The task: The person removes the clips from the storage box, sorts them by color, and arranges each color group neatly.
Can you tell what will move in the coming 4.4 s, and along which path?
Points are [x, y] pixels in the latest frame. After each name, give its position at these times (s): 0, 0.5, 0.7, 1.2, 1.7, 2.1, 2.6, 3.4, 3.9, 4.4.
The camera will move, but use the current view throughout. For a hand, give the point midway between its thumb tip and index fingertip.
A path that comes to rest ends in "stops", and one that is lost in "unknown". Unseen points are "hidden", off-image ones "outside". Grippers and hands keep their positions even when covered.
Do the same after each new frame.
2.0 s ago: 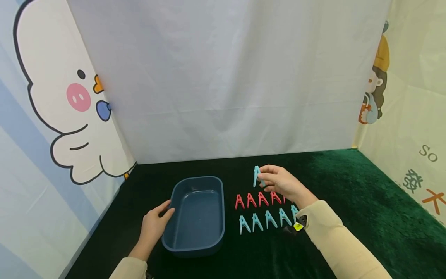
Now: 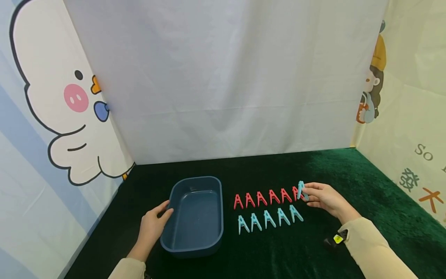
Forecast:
light blue plastic clothespin: [301, 189] [306, 197] [306, 199] [307, 207] [307, 211] stops
right hand: [295, 185] [299, 192] [299, 194] [299, 201] [299, 205] [299, 205] [300, 205] [302, 203] [303, 193] unknown

